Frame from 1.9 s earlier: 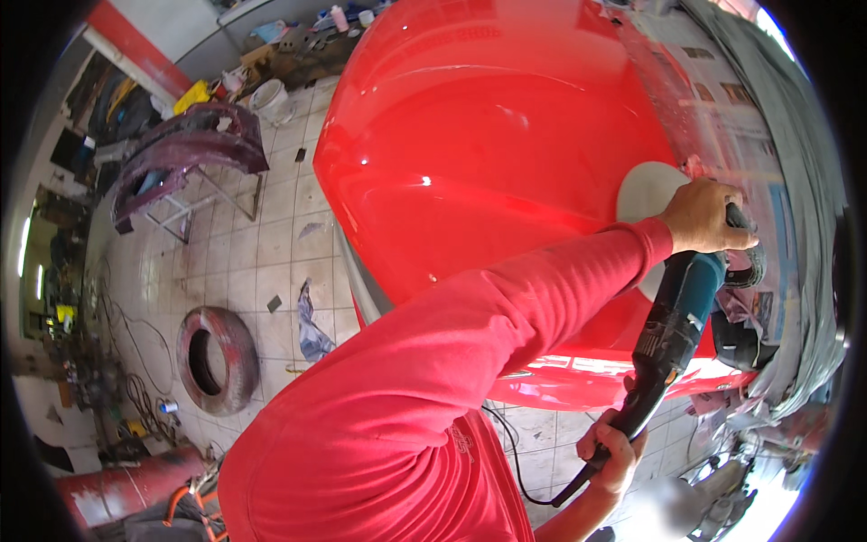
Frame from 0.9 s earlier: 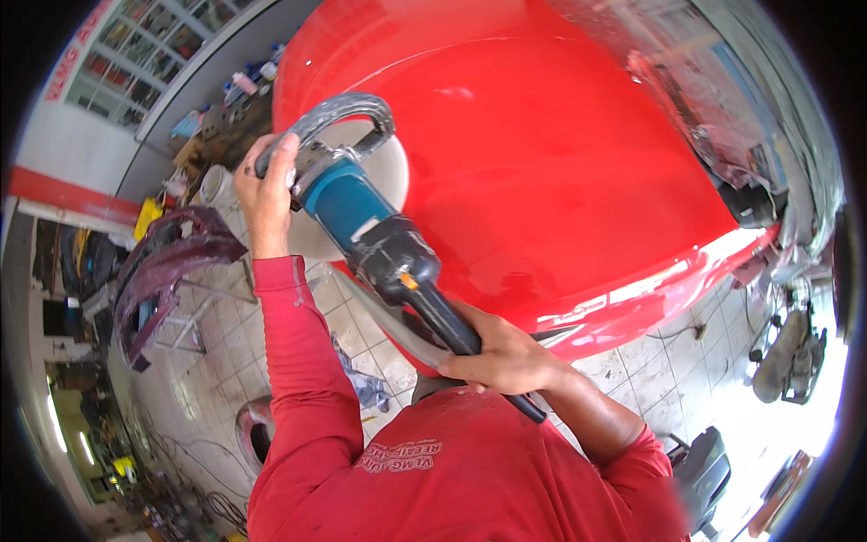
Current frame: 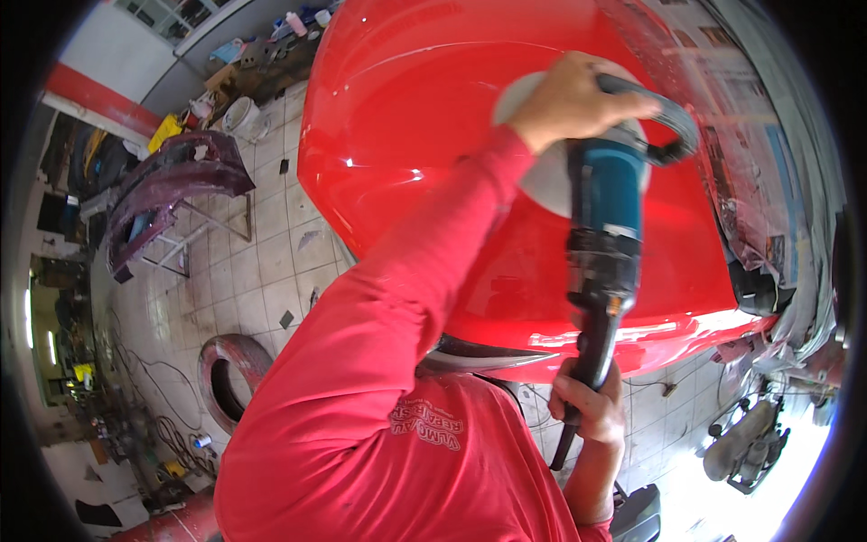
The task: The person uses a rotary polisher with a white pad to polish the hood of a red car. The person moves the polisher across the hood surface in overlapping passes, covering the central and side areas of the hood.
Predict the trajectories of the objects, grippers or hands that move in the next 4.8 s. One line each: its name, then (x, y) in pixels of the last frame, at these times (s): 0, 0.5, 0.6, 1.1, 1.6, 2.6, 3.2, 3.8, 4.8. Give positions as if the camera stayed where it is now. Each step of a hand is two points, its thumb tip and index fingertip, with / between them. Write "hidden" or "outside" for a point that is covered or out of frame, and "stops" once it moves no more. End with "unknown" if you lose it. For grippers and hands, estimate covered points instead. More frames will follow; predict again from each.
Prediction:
teal and black rotary polisher with white pad: (607, 210) (312, 172) (318, 166) (611, 169) (569, 153) (558, 64) (605, 72) (349, 84) (658, 87)
left hand: (652, 116)/(636, 106) (262, 100)/(265, 100) (267, 89)/(269, 92) (644, 63)/(640, 67) (603, 54)/(581, 56) outside/(556, 2) (628, 10)/(613, 19) (322, 26)/(323, 39) (678, 33)/(662, 32)
right hand: (555, 382)/(567, 346) (358, 309)/(380, 258) (359, 304)/(381, 251) (576, 337)/(588, 299) (575, 301)/(563, 270) (557, 204)/(559, 178) (596, 202)/(604, 181) (386, 193)/(393, 168) (653, 203)/(652, 189)

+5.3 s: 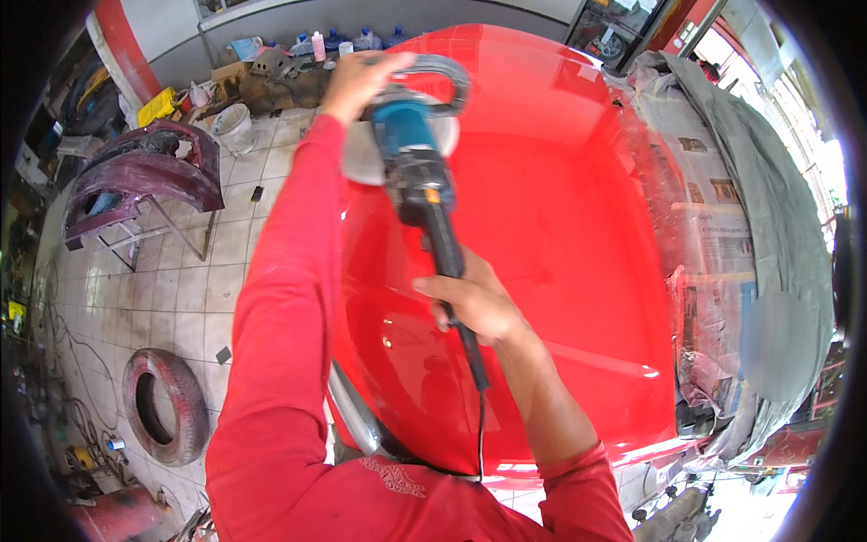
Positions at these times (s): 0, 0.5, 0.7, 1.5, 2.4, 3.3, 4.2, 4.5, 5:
teal and black rotary polisher with white pad: (409, 149) (327, 213) (452, 213) (673, 316) (425, 286) (662, 403) (321, 285) (296, 298) (302, 335)
left hand: (404, 59)/(401, 63) (289, 112)/(290, 118) (448, 98)/(440, 103) (713, 247)/(699, 238) (442, 169)/(431, 172) (715, 341)/(714, 329) (327, 166)/(340, 156) (288, 192)/(304, 184) (312, 271)/(345, 255)
right hand: (416, 281)/(424, 256) (354, 365)/(372, 314) (453, 384)/(455, 341) (626, 426)/(620, 410) (426, 448)/(439, 404) (573, 509)/(585, 482) (331, 440)/(362, 394) (303, 438)/(345, 398) (277, 453)/(304, 440)

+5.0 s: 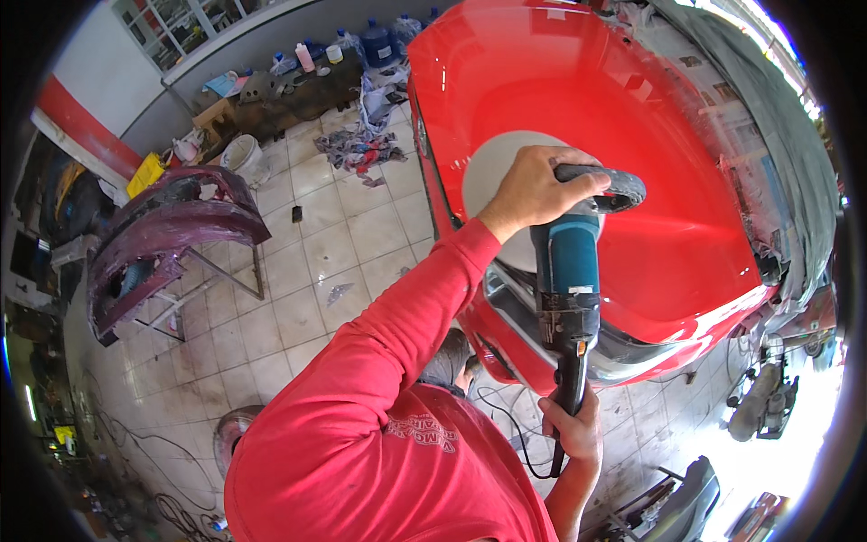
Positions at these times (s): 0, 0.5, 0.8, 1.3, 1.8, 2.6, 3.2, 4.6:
teal and black rotary polisher with white pad: (565, 257) (482, 192) (418, 123) (406, 178) (421, 228) (421, 227) (404, 93) (409, 144)
left hand: (604, 181)/(595, 173) (497, 128)/(509, 121) (413, 78)/(427, 72) (376, 150)/(413, 142) (364, 204)/(403, 211) (369, 207)/(402, 218) (410, 62)/(426, 54) (391, 126)/(417, 113)
right hand: (540, 403)/(553, 379) (438, 301)/(454, 306) (368, 210)/(403, 226) (355, 245)/(373, 257) (339, 250)/(345, 257) (343, 237)/(343, 246) (344, 150)/(356, 167) (346, 195)/(356, 210)

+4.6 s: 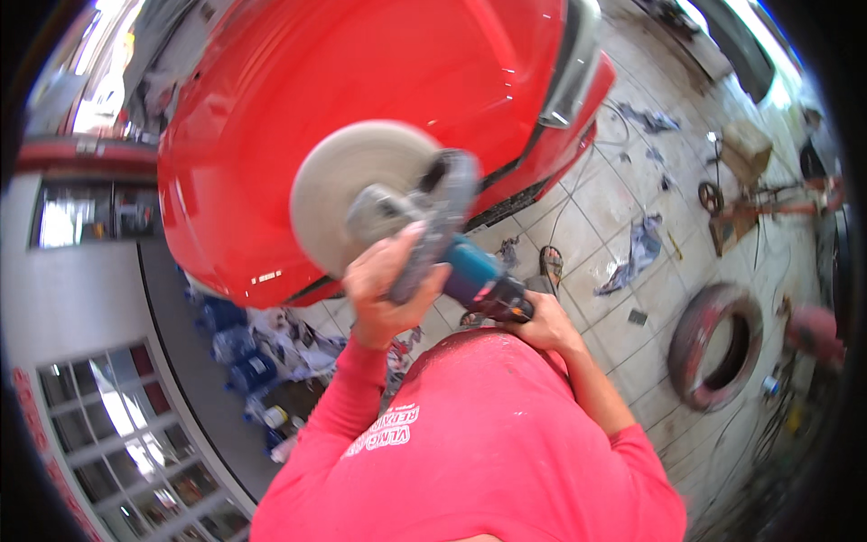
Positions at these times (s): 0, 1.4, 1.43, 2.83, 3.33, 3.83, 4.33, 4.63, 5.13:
teal and black rotary polisher with white pad: (433, 251) (432, 288) (448, 279) (565, 95) outside outside outside (555, 33) outside
left hand: (439, 265)/(419, 223) (423, 318)/(407, 285) (447, 308)/(433, 271) (584, 38)/(560, 18) outside outside outside outside outside
right hand: (502, 325)/(511, 308) (502, 338)/(508, 322) (516, 334)/(521, 318) (637, 203)/(617, 194) (538, 10)/(509, 15) outside (544, 50)/(513, 47) (635, 167)/(600, 155) (592, 72)/(559, 69)

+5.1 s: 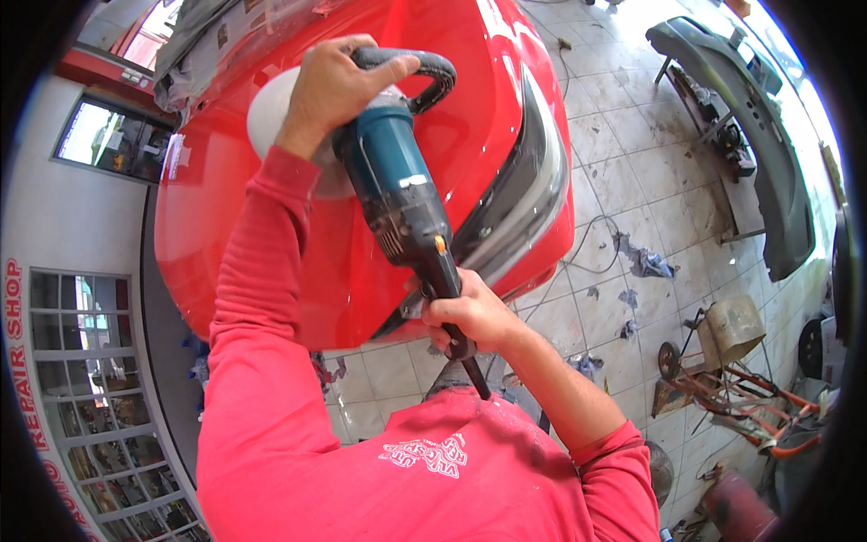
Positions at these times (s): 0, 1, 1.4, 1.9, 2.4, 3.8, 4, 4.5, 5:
teal and black rotary polisher with white pad: (387, 165) (418, 196) (421, 373) (486, 171) outside outside outside (571, 128) outside
left hand: (415, 65)/(377, 72) (408, 104)/(373, 112) (378, 355)/(362, 367) (408, 114)/(403, 128) outside outside outside (506, 101)/(463, 58) outside
right hand: (432, 316)/(412, 291) (518, 319)/(489, 305) (539, 406)/(521, 386) (629, 254)/(625, 217) (600, 37)/(597, 27) (588, 11)/(583, 7) (616, 37)/(607, 30) (691, 185)/(674, 177) (619, 43)/(612, 35)

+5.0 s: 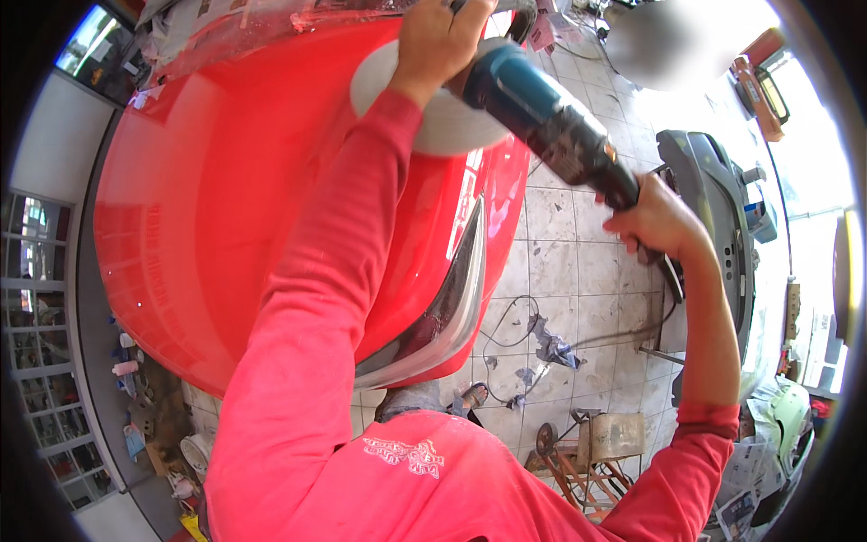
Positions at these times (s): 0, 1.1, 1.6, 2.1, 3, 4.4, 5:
teal and black rotary polisher with white pad: (522, 102) (442, 372) (556, 100) (571, 52) (470, 283) (433, 393) (385, 401)
left hand: outside (385, 381)/(342, 328) (560, 13)/(536, 4) outside (428, 234)/(404, 213) (426, 414)/(413, 413) (397, 430)/(389, 425)
right hand: (607, 227)/(607, 207) (558, 411)/(549, 385) (640, 228)/(635, 208) (649, 163)/(640, 146) (574, 355)/(572, 327) (494, 401)/(490, 371) (435, 417)/(416, 390)

